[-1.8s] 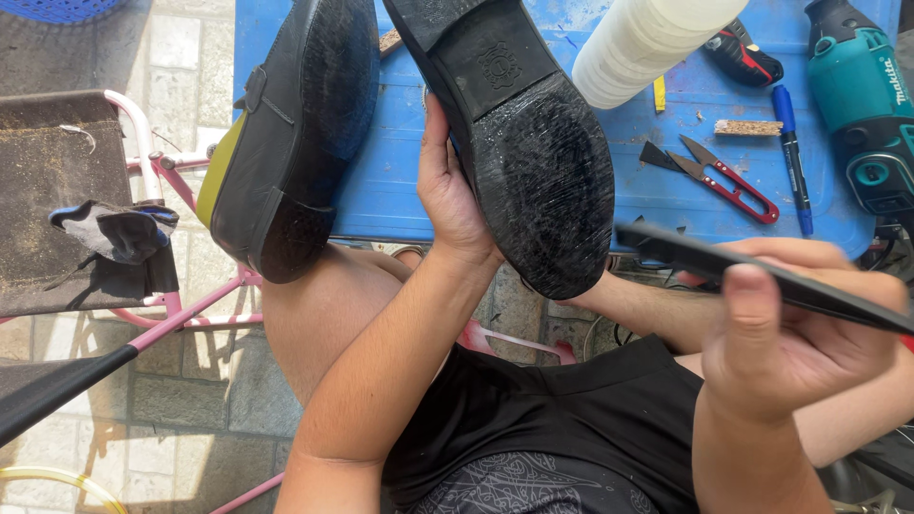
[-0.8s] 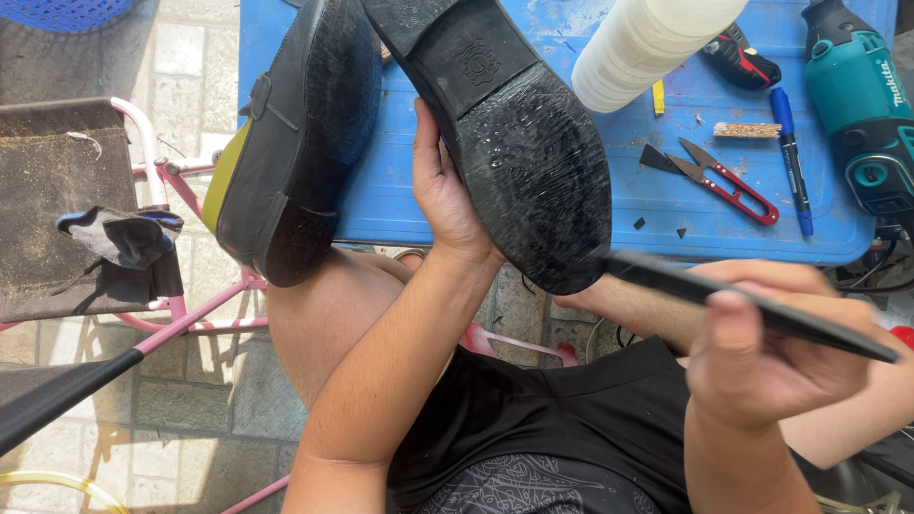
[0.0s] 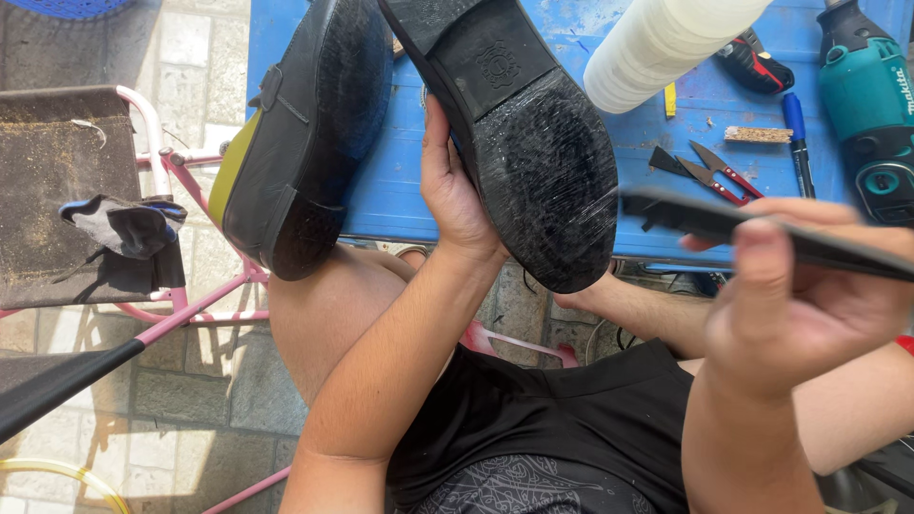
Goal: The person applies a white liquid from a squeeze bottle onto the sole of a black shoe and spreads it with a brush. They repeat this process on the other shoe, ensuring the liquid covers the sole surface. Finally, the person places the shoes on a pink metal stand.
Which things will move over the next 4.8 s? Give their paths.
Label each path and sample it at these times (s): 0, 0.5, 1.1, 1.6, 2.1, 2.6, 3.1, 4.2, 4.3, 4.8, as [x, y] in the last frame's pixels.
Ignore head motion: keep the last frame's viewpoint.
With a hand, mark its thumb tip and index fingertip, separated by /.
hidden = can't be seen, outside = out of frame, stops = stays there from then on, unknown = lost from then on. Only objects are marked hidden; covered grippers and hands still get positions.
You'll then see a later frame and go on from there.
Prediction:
black and green loafer: [517, 114] [516, 115] [513, 111] [515, 113] [521, 119] [526, 127] [525, 137] [519, 134] stops
black brush: [771, 237] [765, 244] [738, 203] [765, 207] [711, 174] [775, 164] [756, 197] [746, 315] [747, 323] [627, 314]
left hand: [430, 99]/[508, 78] [433, 100]/[507, 80] [436, 103]/[481, 75] [441, 109]/[476, 74] [446, 112]/[468, 67] [447, 110]/[507, 83] [456, 109]/[527, 104] [451, 94]/[533, 88] [452, 100]/[544, 89] [454, 95]/[559, 97]
right hand: [745, 245]/[786, 249] [743, 248]/[773, 256] [715, 203]/[738, 222] [729, 203]/[751, 212] [726, 172]/[745, 182] [794, 158]/[804, 163] [768, 196]/[783, 195] [729, 317]/[760, 295] [718, 328]/[752, 293] [599, 329]/[606, 296]

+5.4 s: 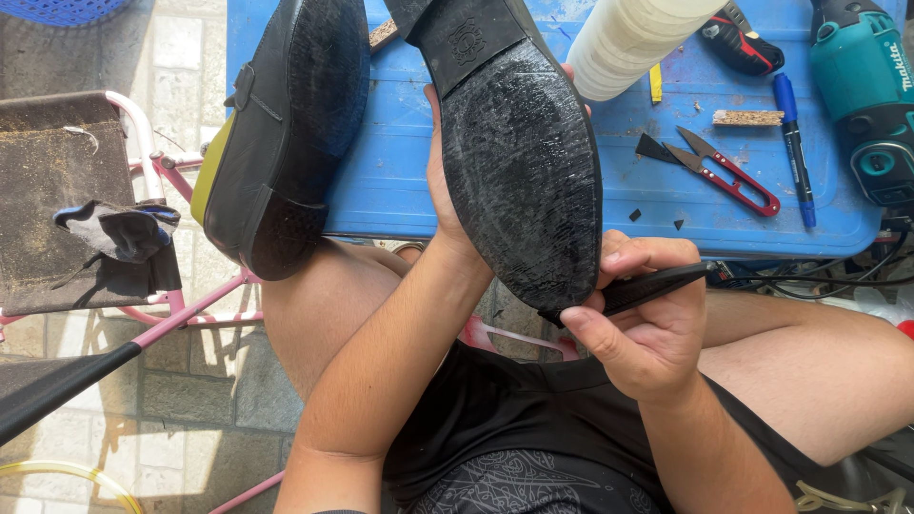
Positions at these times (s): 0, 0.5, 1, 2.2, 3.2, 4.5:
black and green loafer: [500, 117] [494, 115] [492, 115] [503, 115] [518, 107] [443, 167]
black brush: [628, 293] [623, 282] [616, 288] [626, 286] [677, 286] [711, 233]
left hand: [430, 83]/[546, 75] [425, 90]/[534, 76] [423, 89]/[536, 74] [424, 98]/[515, 82] [399, 34]/[465, 29] [413, 142]/[364, 63]
right hand: [569, 316]/[616, 268] [599, 287]/[616, 261] [567, 316]/[611, 262] [562, 308]/[614, 259] [643, 291]/[669, 252] [728, 202]/[693, 210]

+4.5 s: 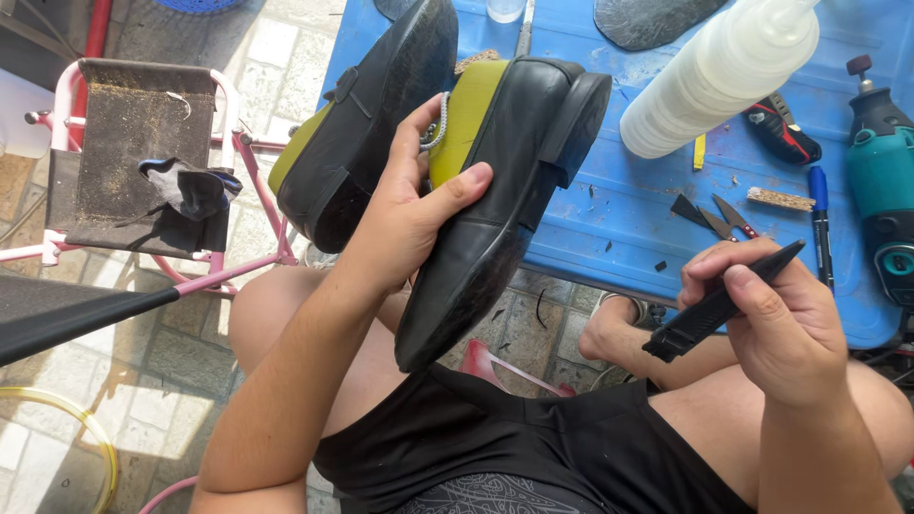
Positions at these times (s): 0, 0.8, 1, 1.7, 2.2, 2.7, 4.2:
black and green loafer: [497, 193] [511, 154] [513, 156] [519, 144] stops
black brush: [724, 301] [746, 299] [764, 284] [800, 272] [874, 238] [824, 183] outside
left hand: [481, 166]/[450, 95] [519, 121]/[488, 59] [522, 123]/[484, 58] [519, 140]/[484, 63] [120, 244]/[159, 211] [131, 208]/[185, 175] [190, 169]/[260, 156]
right hand: [744, 276]/[710, 277] [771, 275]/[732, 274] [798, 261]/[763, 264] [850, 259]/[830, 264] outside [843, 222]/[840, 208] [904, 78]/outside

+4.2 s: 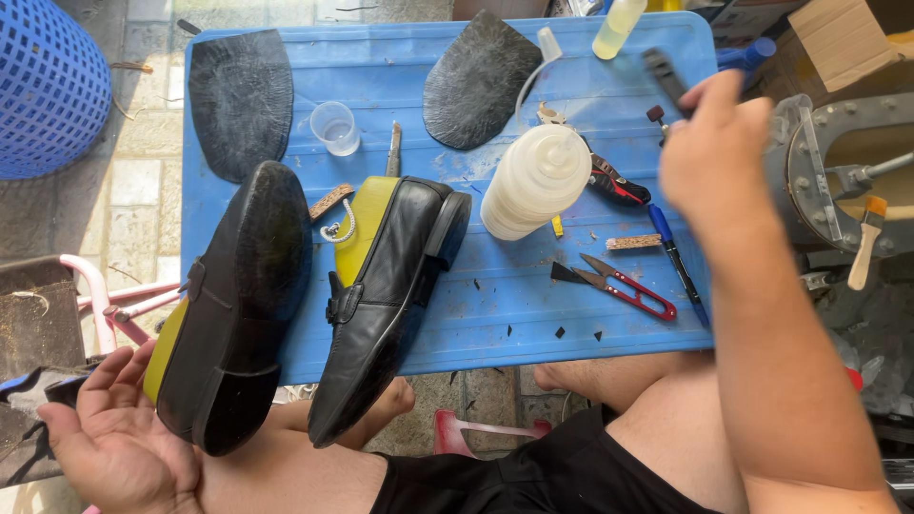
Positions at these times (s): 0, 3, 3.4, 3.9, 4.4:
black and green loafer: [233, 307] outside outside outside outside
left hand: [44, 417]/[131, 360] outside outside outside outside
right hand: [678, 125]/[695, 97] [580, 272]/[585, 255] [470, 512]/[453, 496] outside outside

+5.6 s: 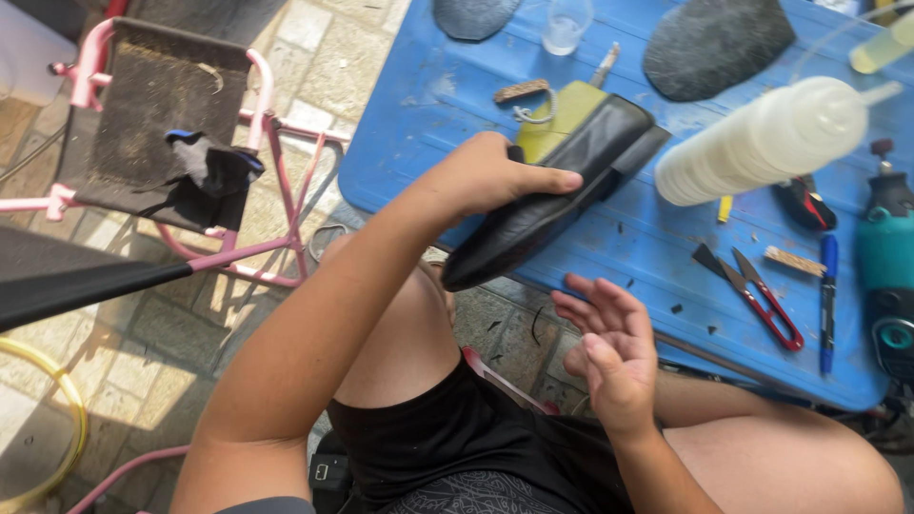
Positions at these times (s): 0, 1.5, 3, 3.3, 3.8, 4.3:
black and green loafer: [564, 178] outside outside outside outside hidden
left hand: [569, 186]/[525, 179] outside outside outside outside [6, 446]/outside
right hand: [591, 337]/[600, 281] [418, 340]/[415, 331] [422, 374]/[427, 351] [433, 351]/[432, 345] [434, 351]/[427, 343] [518, 403]/[502, 377]

